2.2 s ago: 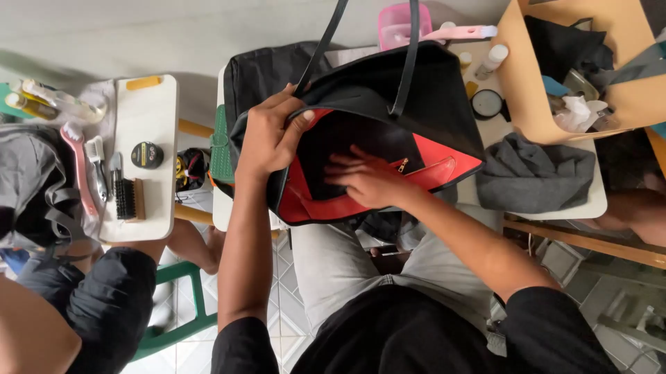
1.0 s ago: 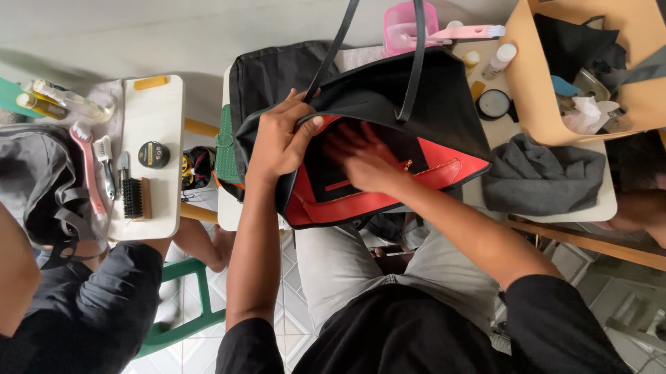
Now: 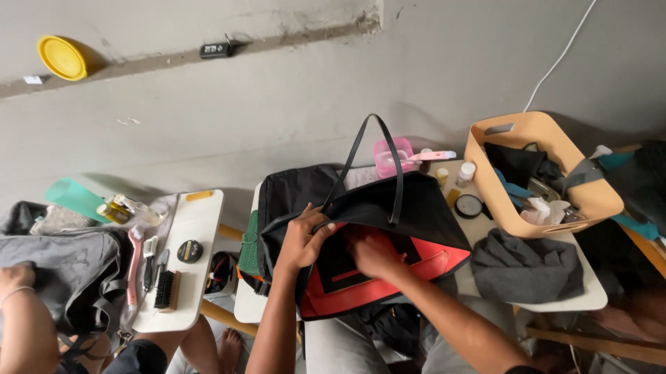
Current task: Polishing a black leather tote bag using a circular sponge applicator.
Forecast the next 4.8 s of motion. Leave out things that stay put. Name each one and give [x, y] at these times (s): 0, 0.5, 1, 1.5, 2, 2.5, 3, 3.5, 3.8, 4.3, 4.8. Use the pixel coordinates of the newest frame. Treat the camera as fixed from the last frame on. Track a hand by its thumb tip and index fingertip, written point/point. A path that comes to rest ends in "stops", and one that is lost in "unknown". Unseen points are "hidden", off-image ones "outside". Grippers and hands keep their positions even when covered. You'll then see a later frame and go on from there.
round dark sponge applicator: hidden hidden [383, 262] hidden hidden hidden hidden hidden [368, 276] [396, 253] hidden
right hand: [342, 243]/[342, 239] [393, 246]/[385, 230] [387, 275]/[372, 262] [353, 287]/[342, 266] [356, 298]/[335, 277] [310, 290]/[310, 261] [352, 251]/[357, 234] [368, 268]/[365, 241] [358, 286]/[354, 258] [395, 259]/[389, 235] [330, 262]/[334, 247]

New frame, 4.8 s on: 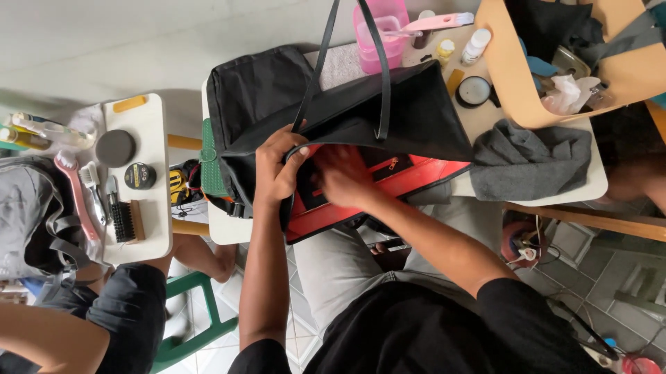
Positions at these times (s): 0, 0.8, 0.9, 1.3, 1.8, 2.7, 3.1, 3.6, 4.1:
round dark sponge applicator: hidden hidden hidden hidden [341, 189] [495, 90] [462, 90] stops
left hand: [306, 146]/[309, 150] [308, 152]/[308, 157] [308, 152]/[308, 157] [316, 161]/[313, 165] [307, 156]/[307, 159] [305, 156]/[306, 163] stops
right hand: [308, 177]/[311, 158] [306, 237]/[302, 177] [307, 246]/[300, 187] [331, 159]/[343, 122] [330, 237]/[322, 186] [495, 92]/[494, 65] [469, 98]/[461, 75] [470, 100]/[460, 77] [467, 103]/[462, 76]

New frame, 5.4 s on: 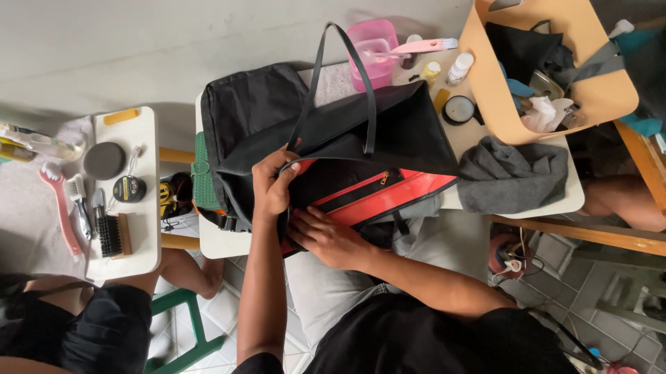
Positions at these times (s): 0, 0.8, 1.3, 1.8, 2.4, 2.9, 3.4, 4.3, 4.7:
black leather tote bag with red lining: [341, 161] [332, 163] [337, 162] [342, 160] [334, 167] [328, 170] [333, 170] [343, 165] [340, 167]
round dark sponge applicator: [300, 226] hidden hidden [302, 215] hidden hidden [326, 220] [368, 176] [351, 194]
right hand: [304, 240]/[288, 232] [326, 188]/[320, 181] [385, 160]/[375, 146] [317, 233]/[293, 228] [357, 155]/[354, 142] [281, 217]/[288, 174] [339, 235]/[315, 232] [375, 185]/[365, 161] [304, 199]/[311, 174]

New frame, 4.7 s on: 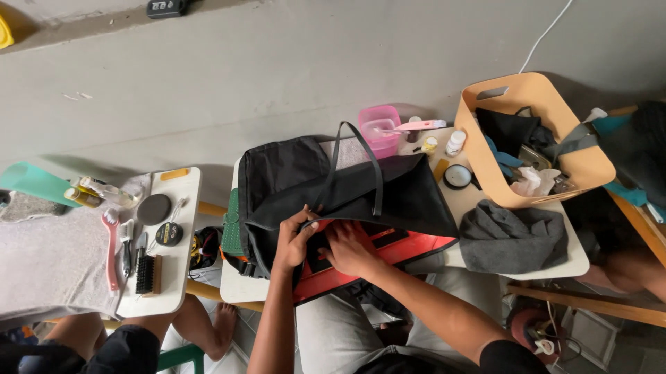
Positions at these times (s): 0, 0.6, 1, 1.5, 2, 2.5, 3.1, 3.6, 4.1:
round dark sponge applicator: [361, 247] [335, 271] [330, 262] [328, 266] [327, 270] [325, 274] [397, 281] [475, 192] [457, 181]
left hand: [317, 221]/[319, 228] [317, 221]/[313, 230] [318, 223]/[314, 230] [318, 224]/[318, 230] [321, 226]/[320, 232] [317, 221]/[318, 224] [320, 230]/[319, 232] [334, 255]/[330, 248] [338, 262]/[338, 250]
right hand: [318, 250]/[325, 228] [335, 303]/[322, 266] [333, 277]/[323, 256] [373, 228]/[364, 220] [321, 226]/[325, 210] [332, 296]/[312, 277] [395, 291]/[380, 275] [471, 194]/[479, 177] [456, 197]/[451, 175]

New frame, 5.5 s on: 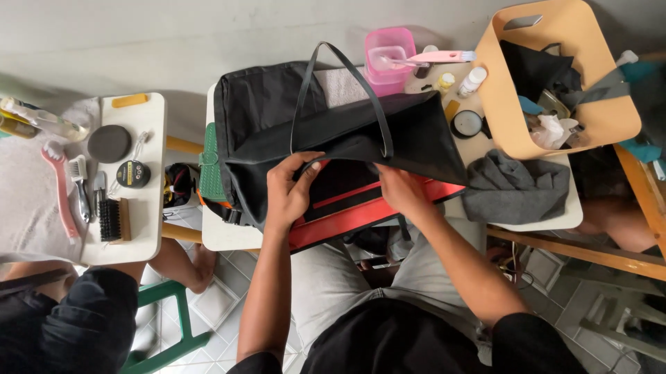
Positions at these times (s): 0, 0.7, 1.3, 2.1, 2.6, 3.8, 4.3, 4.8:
black leather tote bag with red lining: [346, 164] [345, 171] [348, 171] [349, 170] [349, 171] [351, 168] [358, 172] [357, 170]
round dark sponge applicator: hidden [472, 129] [397, 184] [403, 183] [380, 212] [400, 178] [495, 115] [481, 154]
left hand: [315, 162]/[322, 156] [295, 147]/[302, 141] [303, 162]/[309, 152] [308, 154]/[311, 146] [303, 152]/[308, 143] [317, 156]/[322, 146] [337, 217]/[344, 205] [342, 231]/[346, 208]
right hand: [382, 173]/[369, 158] [478, 142]/[475, 119] [409, 189]/[396, 174] [410, 196]/[400, 172] [379, 222]/[364, 213] [405, 192]/[399, 164] [492, 126]/[496, 100] [483, 157]/[481, 137]

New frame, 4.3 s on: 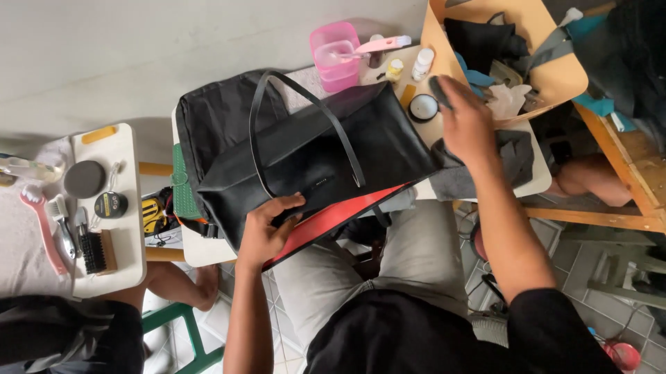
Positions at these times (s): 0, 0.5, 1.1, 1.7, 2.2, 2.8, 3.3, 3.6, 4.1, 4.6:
black leather tote bag with red lining: [314, 168] [317, 167] [315, 166] [315, 164] [314, 167] [314, 160] [297, 153] stops
round dark sponge applicator: [441, 92] [431, 133] [425, 137] [433, 143] [437, 146] [455, 145] [457, 137] [450, 140] [458, 140] [457, 143]
left hand: [301, 215]/[304, 203] [310, 228]/[311, 205] [335, 239]/[318, 196] [341, 225]/[321, 192] [339, 234]/[323, 187] [327, 212]/[322, 201] [303, 179]/[280, 188] [303, 180]/[301, 189] [321, 175]/[306, 178] [313, 169]/[297, 187]
right hand: [441, 104]/[439, 78] [433, 136]/[428, 116] [429, 139]/[423, 121] [438, 144]/[434, 128] [442, 147]/[438, 130] [466, 147]/[466, 128] [473, 142]/[471, 124] [465, 141]/[469, 125] [477, 144]/[481, 127] [474, 151]/[481, 133]

